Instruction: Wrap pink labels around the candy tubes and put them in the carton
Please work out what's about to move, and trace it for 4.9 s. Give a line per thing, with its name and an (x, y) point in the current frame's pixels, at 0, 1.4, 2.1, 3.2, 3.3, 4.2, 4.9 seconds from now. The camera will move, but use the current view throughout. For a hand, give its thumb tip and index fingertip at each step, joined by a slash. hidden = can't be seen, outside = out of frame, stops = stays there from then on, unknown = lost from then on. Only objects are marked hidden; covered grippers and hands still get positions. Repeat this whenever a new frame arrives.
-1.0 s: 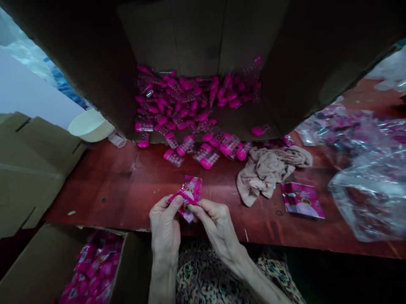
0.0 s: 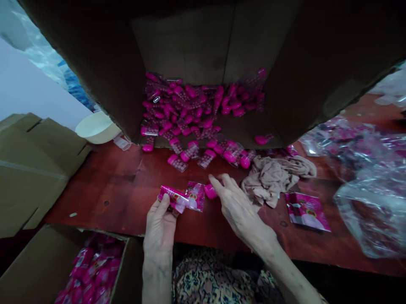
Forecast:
pink printed label sleeve: (173, 199) (186, 195) (184, 194) (189, 193) (188, 192) (191, 196) (198, 198)
pink-capped clear candy tube: (214, 192) (213, 207) (211, 209) (208, 209) stops
left hand: (170, 193)/(169, 191) (181, 190)/(182, 191) (186, 193)/(184, 191) (197, 199)/(193, 191) (196, 199)/(192, 191) (199, 203)/(204, 203) (205, 207)/(211, 208)
right hand: (226, 201)/(215, 180) (206, 206)/(212, 205) (204, 208)/(208, 207) (203, 217)/(207, 203) (206, 214)/(205, 206) (205, 216)/(203, 223) (201, 218)/(201, 236)

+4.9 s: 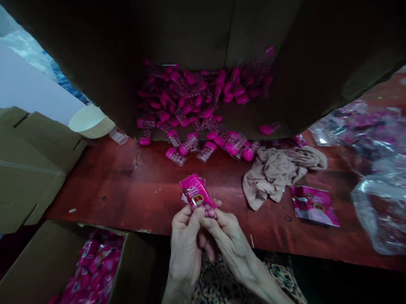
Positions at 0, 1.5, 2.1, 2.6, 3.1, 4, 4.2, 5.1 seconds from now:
pink printed label sleeve: (200, 182) (200, 182) (194, 188) (188, 189) (195, 191) (169, 181) (173, 180) (186, 177)
pink-capped clear candy tube: (206, 152) (206, 152) (206, 152) (206, 152) (206, 152) (215, 159) (213, 162) (207, 198)
left hand: (203, 204)/(210, 204) (257, 194)/(262, 179) (177, 188)/(176, 184) (177, 187)/(184, 189) (193, 189)/(191, 187) (166, 176)/(165, 181) (167, 174)/(166, 180) (178, 175)/(180, 176)
right hand: (198, 215)/(199, 233) (269, 179)/(264, 187) (194, 193)/(195, 189) (198, 192)/(191, 192) (198, 196)/(197, 201) (207, 168)/(207, 166) (216, 165)/(215, 161) (205, 206)/(207, 193)

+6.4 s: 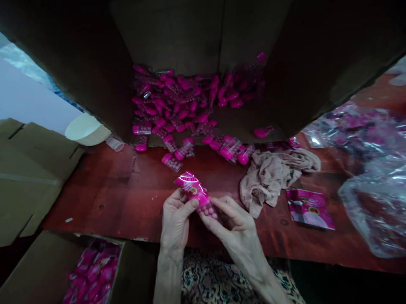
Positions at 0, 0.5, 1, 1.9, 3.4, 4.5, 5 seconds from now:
pink printed label sleeve: (193, 190) (192, 191) (194, 193) (194, 196) (26, 298) hidden hidden
pink-capped clear candy tube: (204, 206) (203, 207) (203, 208) (203, 209) (29, 303) hidden hidden
pink printed label sleeve: (191, 186) (191, 186) (191, 186) (191, 186) (191, 186) (191, 186) (189, 195)
left hand: (200, 197)/(194, 184) (198, 201)/(194, 187) (198, 203)/(198, 192) (201, 208)/(203, 204) (88, 264)/(107, 242) (173, 161)/(165, 154) unknown
right hand: (205, 214)/(202, 199) (205, 216)/(203, 206) (205, 219)/(202, 208) (201, 221)/(199, 218) (244, 189)/(244, 188) (253, 189)/(247, 181) (194, 200)/(191, 202)

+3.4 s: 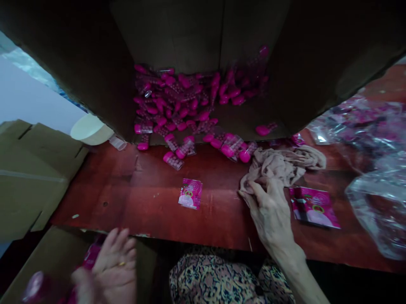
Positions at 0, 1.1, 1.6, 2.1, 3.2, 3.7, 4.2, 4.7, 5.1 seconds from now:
pink printed label sleeve: (190, 193) (190, 193) (190, 193) (194, 194) (190, 193) (165, 196) (152, 192) (162, 188) (168, 179)
pink-capped clear candy tube: (173, 160) (173, 160) hidden hidden (183, 170) (182, 170) (183, 183) (182, 198) (188, 195)
left hand: (93, 257)/(111, 237) (174, 159)/(166, 152) unknown
right hand: (245, 186)/(245, 186) (253, 186)/(248, 178) (195, 197)/(192, 199) (203, 197)/(200, 203) (198, 199)/(196, 198) (188, 181)/(189, 177) (184, 190)/(187, 184) (182, 208)/(184, 201) (187, 205)/(189, 198)

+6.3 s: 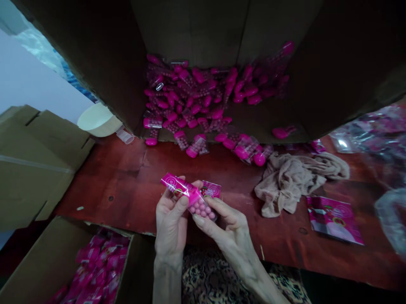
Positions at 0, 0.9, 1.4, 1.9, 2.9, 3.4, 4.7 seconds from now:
pink printed label sleeve: (178, 187) (187, 183) (181, 187) (191, 182) (195, 184) (196, 188) (186, 193)
left hand: (187, 193)/(181, 178) (194, 189)/(199, 185) (191, 190)/(202, 193) (200, 196)/(205, 190) (197, 194)/(202, 195) (201, 199)/(205, 199) (178, 190)/(173, 176)
right hand: (196, 215)/(194, 199) (206, 216)/(204, 197) (199, 220)/(196, 200) (206, 216)/(213, 183) (199, 216)/(205, 191) (203, 218)/(206, 196) (208, 211)/(201, 194)

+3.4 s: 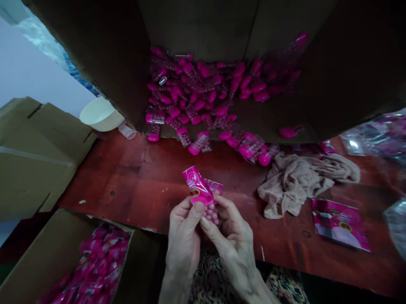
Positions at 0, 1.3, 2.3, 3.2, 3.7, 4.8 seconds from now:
pink printed label sleeve: (198, 187) (188, 192) (186, 190) (191, 189) (187, 191) (190, 195)
pink-capped clear candy tube: (208, 209) (201, 204) (203, 206) (205, 208) (200, 210) (203, 214)
left hand: (203, 199)/(207, 198) (180, 189)/(175, 175) (196, 199)/(196, 194) (199, 201)/(203, 199) (191, 197)/(197, 198) (202, 203)/(209, 204)
right hand: (204, 217)/(208, 195) (209, 211)/(203, 193) (202, 212)/(200, 191) (203, 216)/(204, 195) (200, 220)/(201, 197) (198, 219)/(194, 213)

